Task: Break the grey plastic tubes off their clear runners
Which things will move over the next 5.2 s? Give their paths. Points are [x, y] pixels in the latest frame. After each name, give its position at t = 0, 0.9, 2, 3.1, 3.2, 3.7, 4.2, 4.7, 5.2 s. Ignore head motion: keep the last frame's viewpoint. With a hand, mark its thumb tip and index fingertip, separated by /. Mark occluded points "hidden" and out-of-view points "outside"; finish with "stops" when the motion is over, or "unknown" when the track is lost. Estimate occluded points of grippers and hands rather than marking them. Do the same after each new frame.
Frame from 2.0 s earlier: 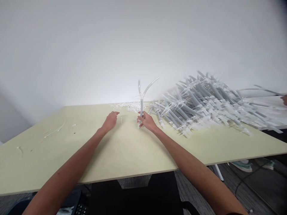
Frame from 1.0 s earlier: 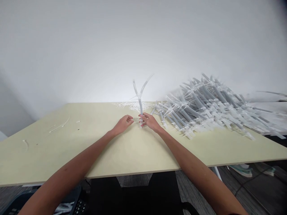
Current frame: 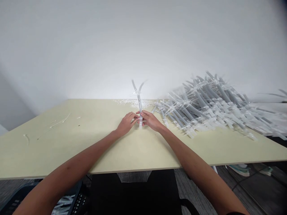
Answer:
Y-shaped grey tube assembly: [140, 103] [145, 99] [151, 100] [144, 102] stops
white zip tie: [139, 119] [137, 119] [132, 119] [138, 119] stops
left hand: [138, 119]/[139, 119] [134, 122]/[137, 121] [125, 120]/[128, 122] [134, 120]/[135, 122] [135, 120]/[136, 122] [142, 126]/[140, 123] [137, 121]/[138, 123] stops
right hand: [142, 113]/[137, 113] [145, 111]/[141, 110] [144, 113]/[143, 109] [141, 120]/[141, 116] [141, 120]/[142, 117] [140, 119]/[143, 117] [139, 120]/[142, 116] [138, 123]/[140, 116] [138, 123]/[141, 116]

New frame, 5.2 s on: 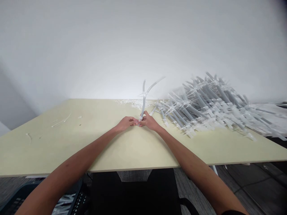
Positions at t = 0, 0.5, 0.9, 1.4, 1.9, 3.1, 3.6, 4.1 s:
left hand: [137, 123]/[138, 123] [137, 123]/[136, 124] [137, 123]/[135, 124] [136, 122]/[135, 123] [136, 122]/[136, 124] [133, 121]/[132, 121] [135, 117]/[134, 118] [138, 118]/[137, 122]
right hand: [138, 122]/[141, 116] [138, 123]/[141, 116] [138, 123]/[142, 117] [138, 121]/[140, 117] [140, 120]/[142, 116] [139, 122]/[141, 116] [141, 116]/[142, 115] [141, 116]/[141, 114]

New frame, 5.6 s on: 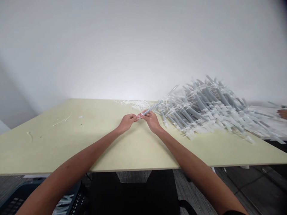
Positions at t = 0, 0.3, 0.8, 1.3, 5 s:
Y-shaped grey tube assembly: [155, 106] [155, 106] [151, 106] [149, 106] [150, 108]
white zip tie: [140, 113] [140, 113] [138, 116] [137, 118] hidden
left hand: [138, 116]/[138, 120] [138, 116]/[139, 121] [135, 114]/[136, 114] [137, 117]/[136, 119] unknown
right hand: [142, 115]/[143, 113] [142, 116]/[143, 113] [140, 119]/[141, 116] [138, 122]/[139, 118] [140, 118]/[140, 114]

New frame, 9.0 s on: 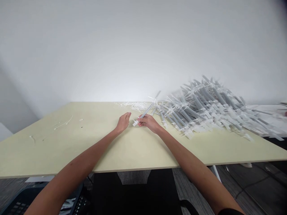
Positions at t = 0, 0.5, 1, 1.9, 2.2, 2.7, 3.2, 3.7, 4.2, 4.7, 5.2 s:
Y-shaped grey tube assembly: [149, 109] [149, 108] [148, 109] [147, 110] [146, 110] [143, 112] [135, 117] [133, 120] [138, 125] [142, 124] [143, 124]
white zip tie: hidden hidden hidden hidden [135, 120] [134, 122] [129, 133] [128, 136] [134, 141] [138, 141] [140, 141]
left hand: [130, 113]/[128, 119] [130, 113]/[128, 119] [129, 113]/[127, 119] [129, 113]/[128, 119] [129, 113]/[128, 119] [129, 112]/[127, 119] [128, 111]/[126, 118] [127, 110]/[125, 117] [134, 112]/[131, 121] [136, 113]/[139, 116] [137, 114]/[139, 117]
right hand: [139, 119]/[139, 118] [138, 120]/[139, 118] [138, 120]/[139, 119] [137, 121]/[138, 119] [137, 121]/[138, 120] [136, 124]/[137, 124] [135, 135]/[134, 133] [134, 134]/[132, 134] [140, 115]/[136, 118] [141, 113]/[139, 116] [141, 113]/[139, 116]

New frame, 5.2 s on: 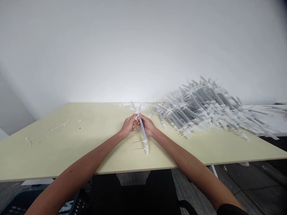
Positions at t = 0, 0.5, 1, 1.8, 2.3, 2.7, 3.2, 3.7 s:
Y-shaped grey tube assembly: [142, 124] [144, 122] [139, 120] [132, 114] [139, 108] [142, 107] [143, 107] [146, 106]
left hand: [136, 114]/[138, 118] [145, 126]/[143, 128] [142, 123]/[142, 123] [133, 114]/[133, 118] [135, 117]/[137, 121] [140, 120]/[141, 125] [142, 123]/[143, 129] [143, 125]/[142, 127]
right hand: [140, 113]/[138, 117] [143, 112]/[139, 114] [140, 115]/[137, 115] [137, 118]/[136, 119] [142, 113]/[140, 113] [142, 113]/[143, 113] stops

